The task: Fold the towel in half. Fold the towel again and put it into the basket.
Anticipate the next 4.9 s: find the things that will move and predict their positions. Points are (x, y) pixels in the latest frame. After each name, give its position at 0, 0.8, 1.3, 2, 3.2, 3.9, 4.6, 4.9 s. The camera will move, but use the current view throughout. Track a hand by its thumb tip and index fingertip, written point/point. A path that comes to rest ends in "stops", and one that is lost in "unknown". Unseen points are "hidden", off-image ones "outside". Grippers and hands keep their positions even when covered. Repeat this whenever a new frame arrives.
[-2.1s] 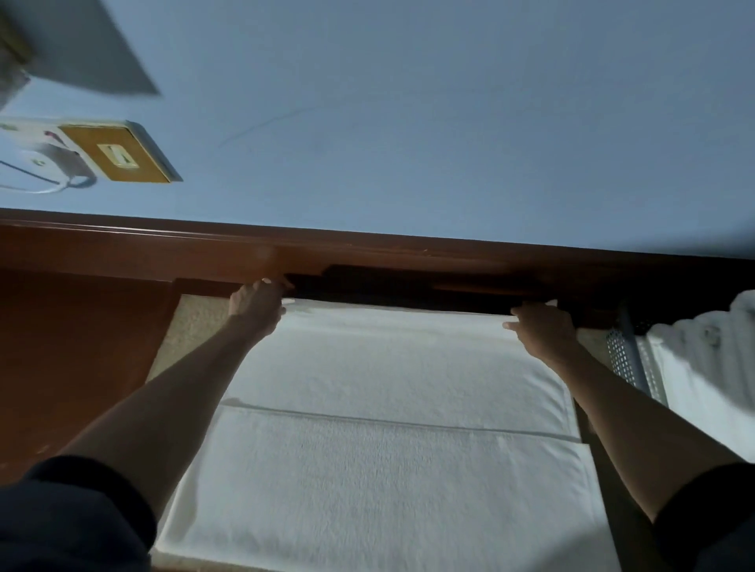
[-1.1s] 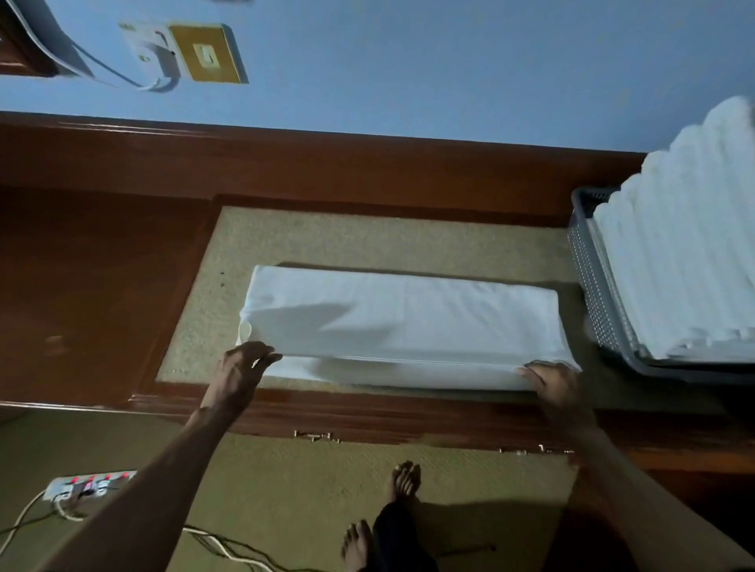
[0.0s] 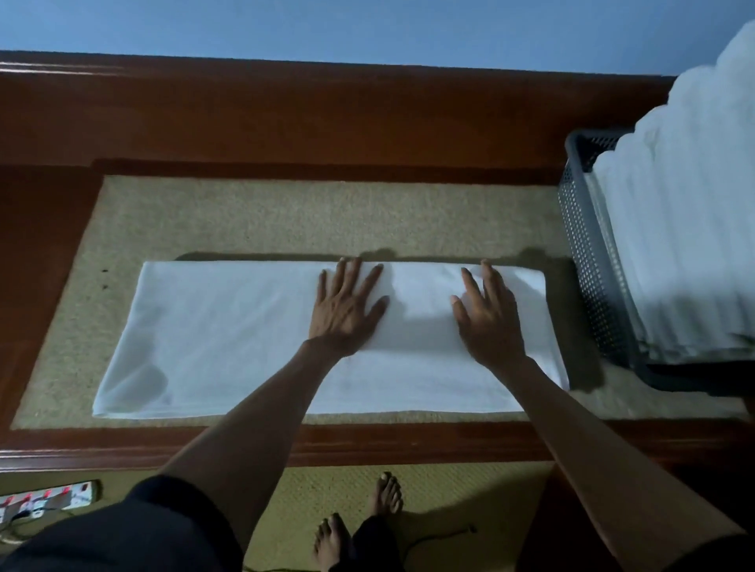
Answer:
white hotel towel: (336, 340) (336, 340) (336, 340) (327, 344) (457, 333) (465, 336) (449, 330) (365, 296)
left hand: (384, 297)/(376, 263) (290, 319)/(281, 282) (186, 315)/(163, 284) (151, 314)/(131, 313) (544, 308)/(510, 269) (392, 292)/(346, 285) (371, 265)/(339, 264) (266, 290)/(248, 294)
right hand: (460, 301)/(467, 283) (410, 300)/(423, 275) (298, 312)/(318, 282) (278, 318)/(297, 288) (594, 307)/(547, 329) (552, 351)/(562, 332) (335, 378)/(391, 321) (331, 386)/(326, 341)

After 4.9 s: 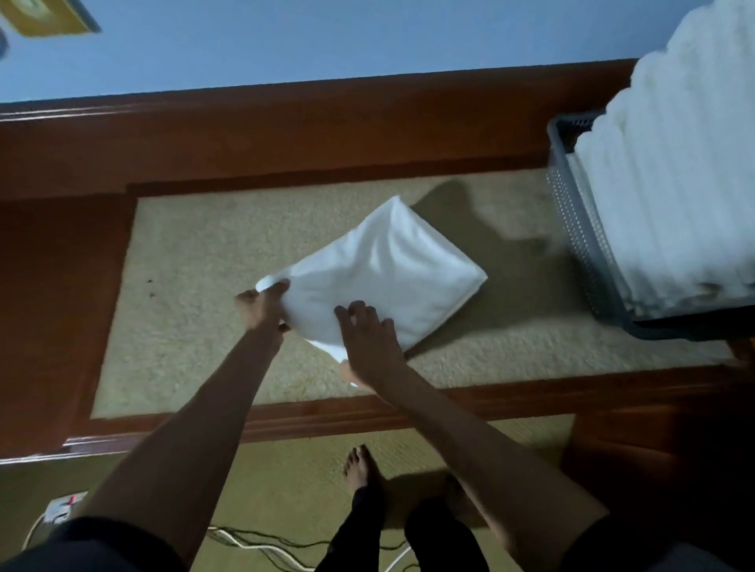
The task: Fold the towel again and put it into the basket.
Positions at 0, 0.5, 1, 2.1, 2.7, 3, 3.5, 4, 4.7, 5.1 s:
white hotel towel: (377, 283) (366, 300) (384, 320) (404, 379) (377, 312) (377, 311) (377, 311) (377, 311) (383, 305) (487, 233)
left hand: (292, 285)/(276, 291) (297, 386)/(299, 332) (323, 422)/(330, 365) (269, 149)/(271, 172) (324, 206)/(311, 219) (350, 237)/(342, 219) (369, 294)/(357, 264) (343, 340)/(336, 323) (351, 266)/(357, 270) (437, 177)/(450, 179)
right hand: (356, 363)/(347, 325) (369, 407)/(360, 362) (419, 415)/(406, 394) (504, 144)/(485, 188) (429, 210)/(428, 228) (384, 243)/(387, 223) (395, 287)/(399, 257) (432, 323)/(432, 309) (423, 259)/(424, 260) (588, 149)/(585, 146)

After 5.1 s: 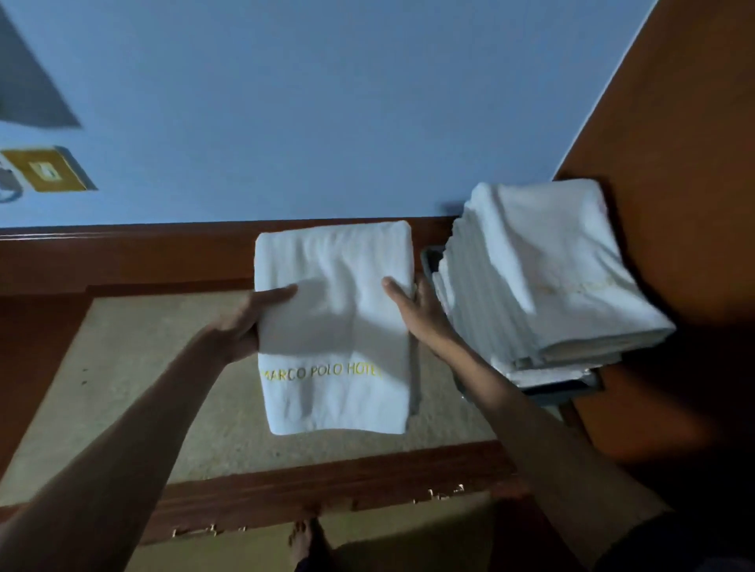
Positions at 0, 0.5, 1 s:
white hotel towel: (336, 328) (565, 268) (598, 242)
left hand: (295, 294)/(308, 294) (514, 172)/(530, 192) (556, 181)/(564, 196)
right hand: (385, 280)/(397, 276) (651, 169)/(649, 194) (659, 161)/(693, 147)

